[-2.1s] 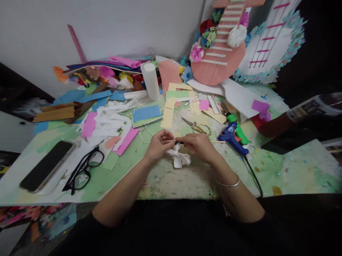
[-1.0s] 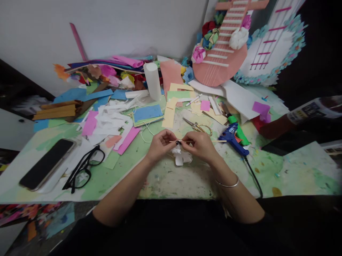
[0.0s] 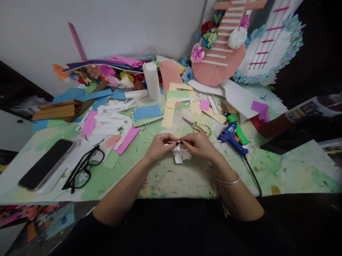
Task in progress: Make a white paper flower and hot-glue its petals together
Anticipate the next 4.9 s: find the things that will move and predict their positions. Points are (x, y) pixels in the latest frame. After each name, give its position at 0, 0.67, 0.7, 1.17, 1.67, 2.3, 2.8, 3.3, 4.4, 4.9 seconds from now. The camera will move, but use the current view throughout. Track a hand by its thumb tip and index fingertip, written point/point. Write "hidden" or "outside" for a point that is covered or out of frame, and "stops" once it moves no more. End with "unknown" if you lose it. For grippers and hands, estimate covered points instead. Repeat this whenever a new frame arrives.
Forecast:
white paper flower: (180, 153) (180, 152) (180, 152) (179, 150) (179, 148) (180, 149) (178, 144) stops
left hand: (180, 143)/(179, 142) (178, 144)/(178, 142) (178, 144)/(177, 142) (177, 142)/(179, 142) (177, 141)/(178, 142) (178, 143)/(178, 143) (108, 148)/(108, 142) (53, 162)/(45, 157) (90, 142)/(87, 130) (179, 145)/(178, 139)
right hand: (183, 142)/(177, 143) (183, 142)/(177, 143) (184, 142)/(177, 143) (182, 143)/(178, 145) (183, 142)/(177, 141) (184, 143)/(178, 144) (186, 140)/(185, 146) (187, 139)/(185, 144) (187, 138)/(181, 141) (184, 138)/(177, 139)

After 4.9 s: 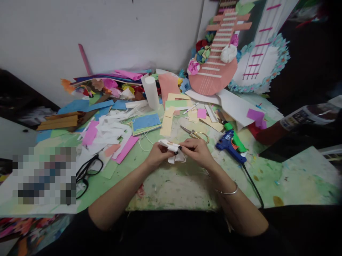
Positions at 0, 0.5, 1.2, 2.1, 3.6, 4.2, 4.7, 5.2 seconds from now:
white paper flower: (174, 151) (171, 152) (169, 151) (168, 152) (166, 159) stops
thin wooden stick: (186, 148) (180, 147) (179, 146) hidden hidden hidden hidden hidden
left hand: (176, 154)/(176, 148) (174, 151)/(172, 147) (174, 150)/(171, 147) (173, 152)/(170, 146) (173, 160)/(171, 153) stops
right hand: (181, 146)/(174, 148) (178, 146)/(171, 148) (178, 147)/(171, 145) (174, 148)/(170, 148) (175, 155)/(172, 152) stops

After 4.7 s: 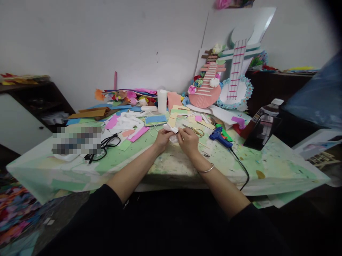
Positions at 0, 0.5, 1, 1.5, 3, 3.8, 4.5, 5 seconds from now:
white paper flower: (172, 134) (172, 133) (173, 135) (174, 134) (175, 122) (174, 123) stops
thin wooden stick: hidden hidden hidden (189, 130) (186, 121) (185, 119) stops
left hand: (178, 132)/(176, 130) (178, 133)/(176, 130) (177, 133)/(176, 130) (176, 132)/(175, 130) (178, 118)/(176, 117) (176, 118)/(175, 115) (177, 120)/(174, 117) (177, 120)/(174, 118)
right hand: (180, 132)/(177, 130) (179, 132)/(177, 130) (180, 132)/(177, 132) (193, 131)/(187, 131) (176, 115)/(178, 116) (178, 118)/(177, 115) stops

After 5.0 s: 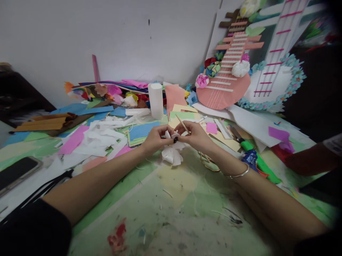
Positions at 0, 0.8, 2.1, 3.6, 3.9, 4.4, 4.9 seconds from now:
thin wooden stick: (189, 134) (187, 128) (189, 131) (196, 130) stops
left hand: (177, 141)/(173, 136) (175, 135)/(173, 136) (174, 137)/(172, 132) (174, 132)/(173, 129) (174, 132)/(174, 131) (174, 134)/(175, 130) (172, 130)/(173, 132)
right hand: (177, 138)/(176, 132) (179, 125)/(177, 125) (181, 132)/(172, 131) stops

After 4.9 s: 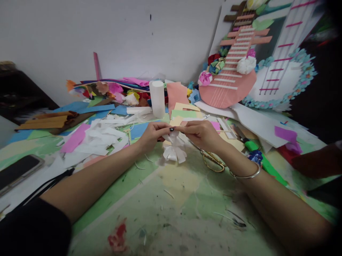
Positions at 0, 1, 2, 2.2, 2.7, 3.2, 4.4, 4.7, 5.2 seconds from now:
white paper flower: (175, 147) (178, 147) (181, 147) (181, 147) (179, 146) (180, 145) (180, 143) (179, 135) (176, 137)
left hand: (174, 129)/(174, 131) (176, 134)/(179, 133) (180, 134)/(181, 132) (178, 133)/(180, 132) (177, 134)/(179, 133) (179, 134)/(179, 132) (177, 136)/(176, 136) (178, 135)/(177, 122) (181, 133)/(177, 131)
right hand: (185, 131)/(173, 129) (182, 133)/(184, 135) (184, 133)/(189, 135) (183, 133)/(189, 135) (184, 133)/(188, 138) (182, 133)/(185, 137) (183, 134)/(197, 138) (181, 129)/(192, 139) (180, 127)/(188, 138)

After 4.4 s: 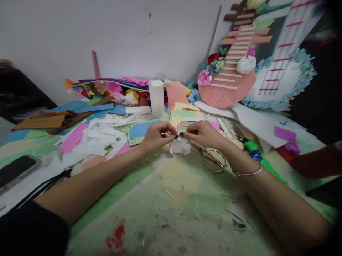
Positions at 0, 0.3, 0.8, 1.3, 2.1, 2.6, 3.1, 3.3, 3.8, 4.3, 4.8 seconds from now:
white paper flower: (179, 144) (179, 135) (175, 137) (172, 135) (169, 134) (167, 134) (170, 137) (168, 139) (173, 144) (175, 144) (174, 138)
thin wooden stick: (195, 131) (194, 129) (192, 129) (192, 127) (190, 125) (188, 126) (190, 125) (191, 125) (192, 124) stops
left hand: (176, 136)/(176, 136) (178, 135)/(176, 122) (181, 134)/(176, 132) (178, 130)/(177, 131) (178, 129)/(173, 133) (175, 131)/(170, 133) (173, 123)/(172, 126) (171, 124)/(170, 126) (173, 130)/(174, 127) (174, 135)/(174, 134) (178, 134)/(179, 128)
right hand: (182, 134)/(196, 139) (181, 129)/(192, 139) (180, 127)/(187, 138) (180, 125)/(186, 137) (179, 127)/(189, 140) (175, 132)/(185, 145) (175, 130)/(183, 143) (175, 131)/(182, 144) (178, 132)/(186, 143) (177, 134)/(186, 144) (179, 129)/(187, 140)

